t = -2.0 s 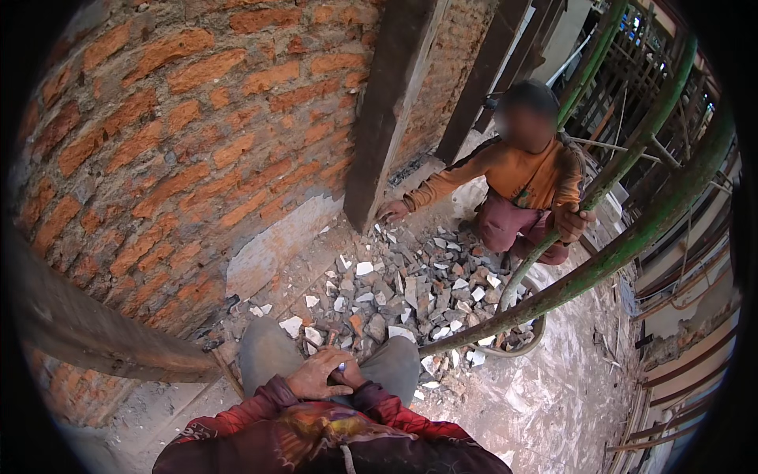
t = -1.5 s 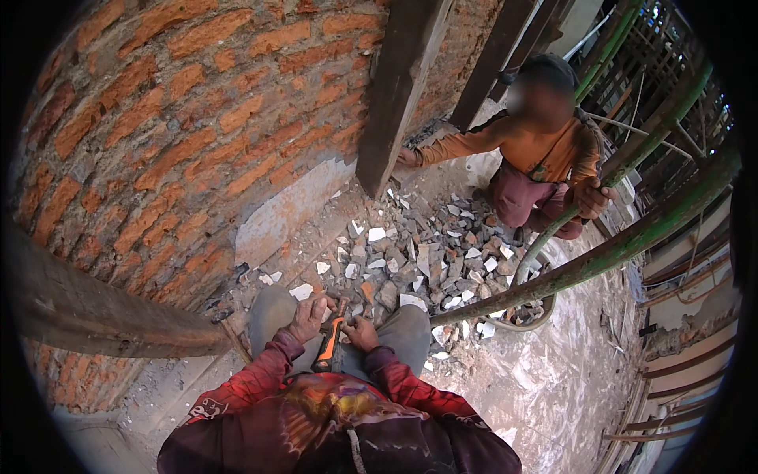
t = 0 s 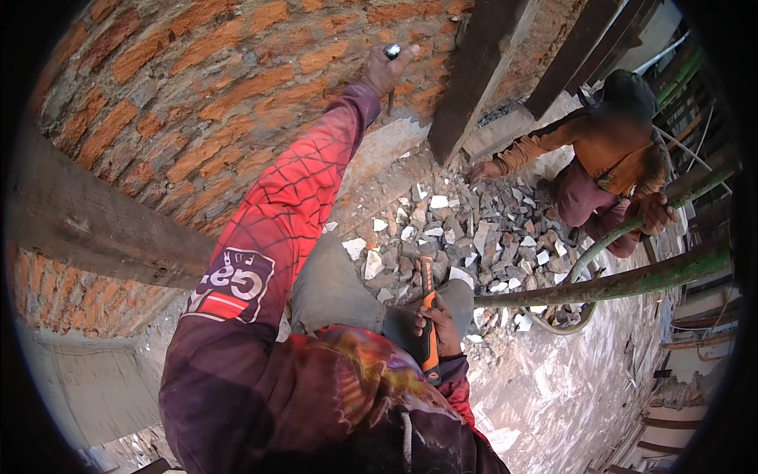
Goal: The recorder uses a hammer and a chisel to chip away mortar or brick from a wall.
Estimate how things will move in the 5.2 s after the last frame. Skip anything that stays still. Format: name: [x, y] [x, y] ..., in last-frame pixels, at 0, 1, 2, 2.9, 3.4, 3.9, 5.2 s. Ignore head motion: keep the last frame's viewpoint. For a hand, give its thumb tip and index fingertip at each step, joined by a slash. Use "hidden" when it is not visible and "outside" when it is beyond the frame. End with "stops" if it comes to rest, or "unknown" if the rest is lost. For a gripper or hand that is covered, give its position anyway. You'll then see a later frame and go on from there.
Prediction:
orange and black hammer: [429, 318] [442, 298] [444, 298] [624, 212] [453, 111] hidden [677, 148]
steel chisel: [392, 78] [391, 79] [389, 79] [394, 80] [406, 71] [414, 63] [406, 67]
left hand: [417, 51]/[406, 65] [398, 44]/[389, 62] [392, 45]/[378, 64] [424, 55]/[410, 70] [431, 57]/[428, 60] [435, 62]/[419, 75] [427, 74]/[424, 78]
right hand: [426, 310]/[426, 294] [434, 304]/[434, 305] [437, 299]/[437, 305] [587, 231]/[651, 192] [454, 121]/[453, 68] unknown

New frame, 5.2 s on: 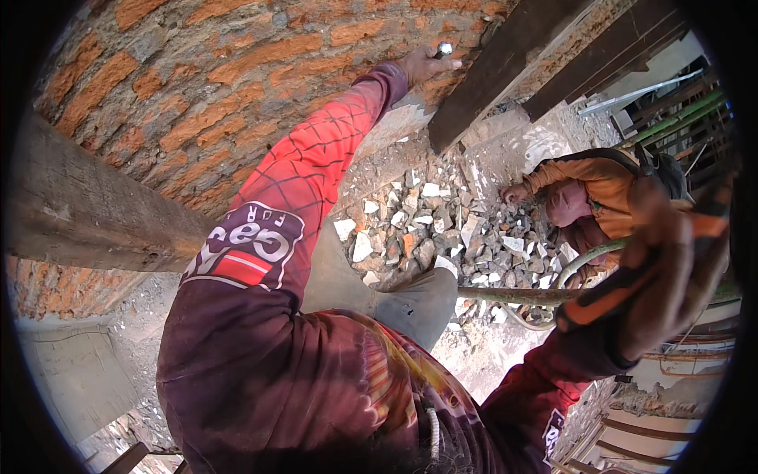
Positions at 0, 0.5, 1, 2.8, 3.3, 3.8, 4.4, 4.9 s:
orange and black hammer: [693, 231] [487, 160] [698, 128] [654, 186] [473, 145] [535, 165] [660, 229] [490, 153]
steel chisel: [436, 57] [433, 61] [441, 62] [424, 81] [444, 86] [431, 78] [424, 77] [423, 78]
left hand: [456, 69]/[451, 72] [456, 50]/[457, 57] [464, 72]/[449, 76] [447, 75]/[440, 76] [459, 92]/[456, 83] [456, 81]/[445, 83] [451, 80]/[439, 82] [456, 91]/[459, 75]
right hand: [653, 208]/[687, 166] [480, 166]/[487, 167] unknown

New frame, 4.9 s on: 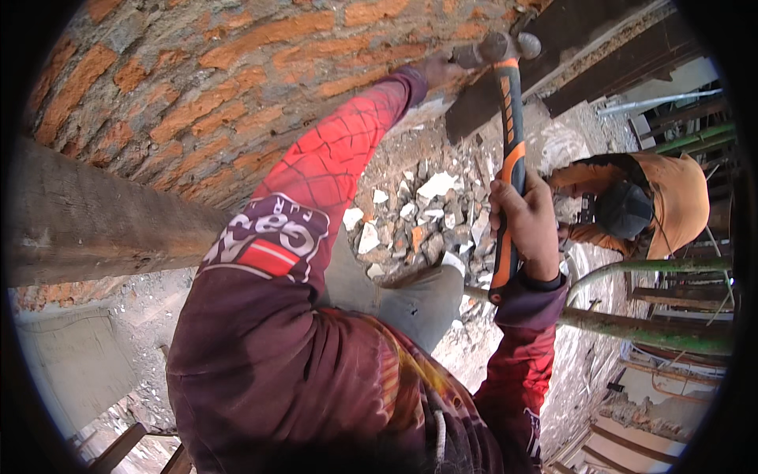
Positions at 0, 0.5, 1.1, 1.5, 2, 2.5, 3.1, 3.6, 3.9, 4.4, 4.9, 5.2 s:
orange and black hammer: [514, 160] [690, 135] [507, 255] [612, 274] [553, 145] [680, 214] [620, 178] [488, 182] [618, 220] [513, 117] [689, 100] [505, 139]
steel chisel: [441, 65] [455, 69] [424, 98] [457, 59] [465, 69] [461, 72] [455, 70] [429, 75] [446, 71] [464, 63] [461, 63] [449, 62]
left hand: [476, 82]/[479, 65] [474, 70]/[461, 73] [452, 76]/[440, 89] [492, 51]/[478, 60] [495, 79]/[488, 76] [489, 80]/[475, 73] [487, 77]/[479, 74] [464, 68]/[453, 74] [482, 51]/[468, 60] [496, 62]/[490, 59] [492, 62]/[486, 63] [475, 61]/[473, 60]
right hand: [497, 183]/[499, 181] [642, 145]/[644, 141] [492, 272]/[493, 273] [578, 303]/[576, 289] [534, 170]/[541, 170] [728, 212]/[718, 193] [585, 183]/[580, 189] [477, 208]/[480, 215] [590, 248]/[586, 243] [501, 138]/[508, 135] unknown

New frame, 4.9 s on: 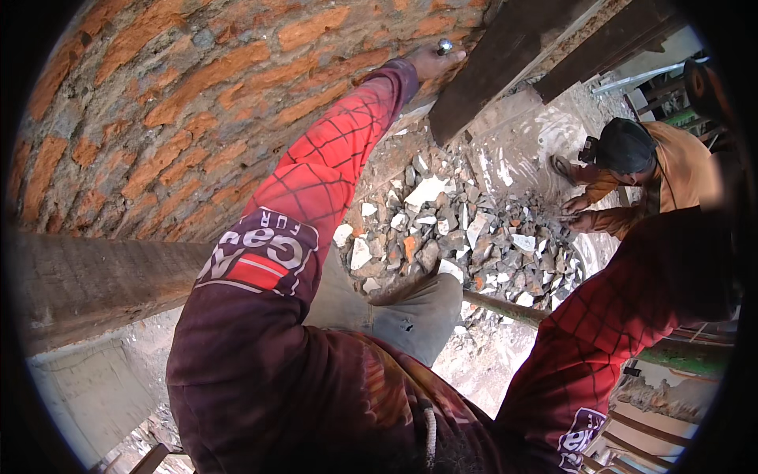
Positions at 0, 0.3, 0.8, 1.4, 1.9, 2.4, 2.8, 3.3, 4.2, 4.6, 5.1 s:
orange and black hammer: [705, 92] [482, 144] [577, 89] [430, 282] [404, 262] stops
steel chisel: [434, 60] [420, 61] [428, 67] [405, 257] [334, 223] [337, 214] [338, 216] [339, 215] [341, 216] [358, 246] [394, 149]
left hand: [467, 54]/[462, 55] [448, 56]/[446, 54] [454, 60]/[446, 58] [423, 265]/[408, 263] [322, 206]/[320, 205] [327, 204]/[311, 196] [327, 204]/[312, 199] [327, 205]/[311, 198] [330, 207]/[313, 197] [361, 246]/[362, 219] [339, 243]/[322, 225]

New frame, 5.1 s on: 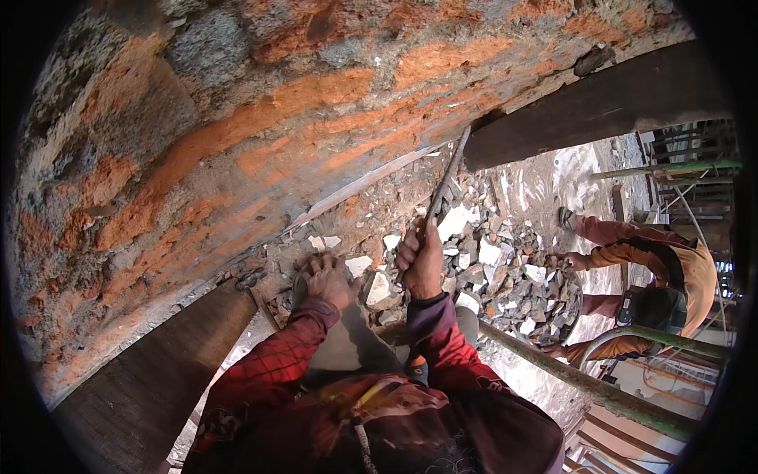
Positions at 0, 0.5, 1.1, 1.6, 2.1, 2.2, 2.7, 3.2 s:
orange and black hammer: [416, 359] [416, 359] [416, 359] [416, 359] [416, 359] [416, 359] [429, 318] [530, 371]
steel chisel: [442, 192] [446, 153] [463, 153] [457, 155] [400, 260] [399, 299] [448, 211] [484, 129]
left hand: [360, 281]/[339, 258] [352, 279]/[340, 258] [353, 278]/[340, 258] [353, 279]/[341, 257] [375, 285]/[365, 250] [400, 310]/[409, 280] [472, 176]/[455, 187] [528, 115]/[506, 110]
right hand: [432, 221]/[418, 228] [451, 152]/[431, 157] [466, 155]/[445, 163] [455, 155]/[442, 162] [392, 273]/[388, 271] [399, 283]/[391, 280] [417, 301]/[415, 300] [500, 384]/[501, 368]

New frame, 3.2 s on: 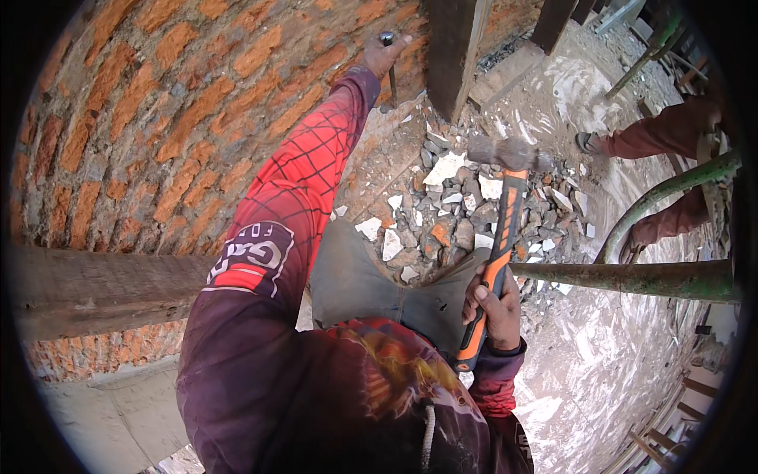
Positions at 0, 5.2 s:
steel chisel: [391, 71] [412, 73]
left hand: [411, 41]/[404, 50] [434, 76]/[422, 80]
right hand: [478, 284]/[480, 268] outside

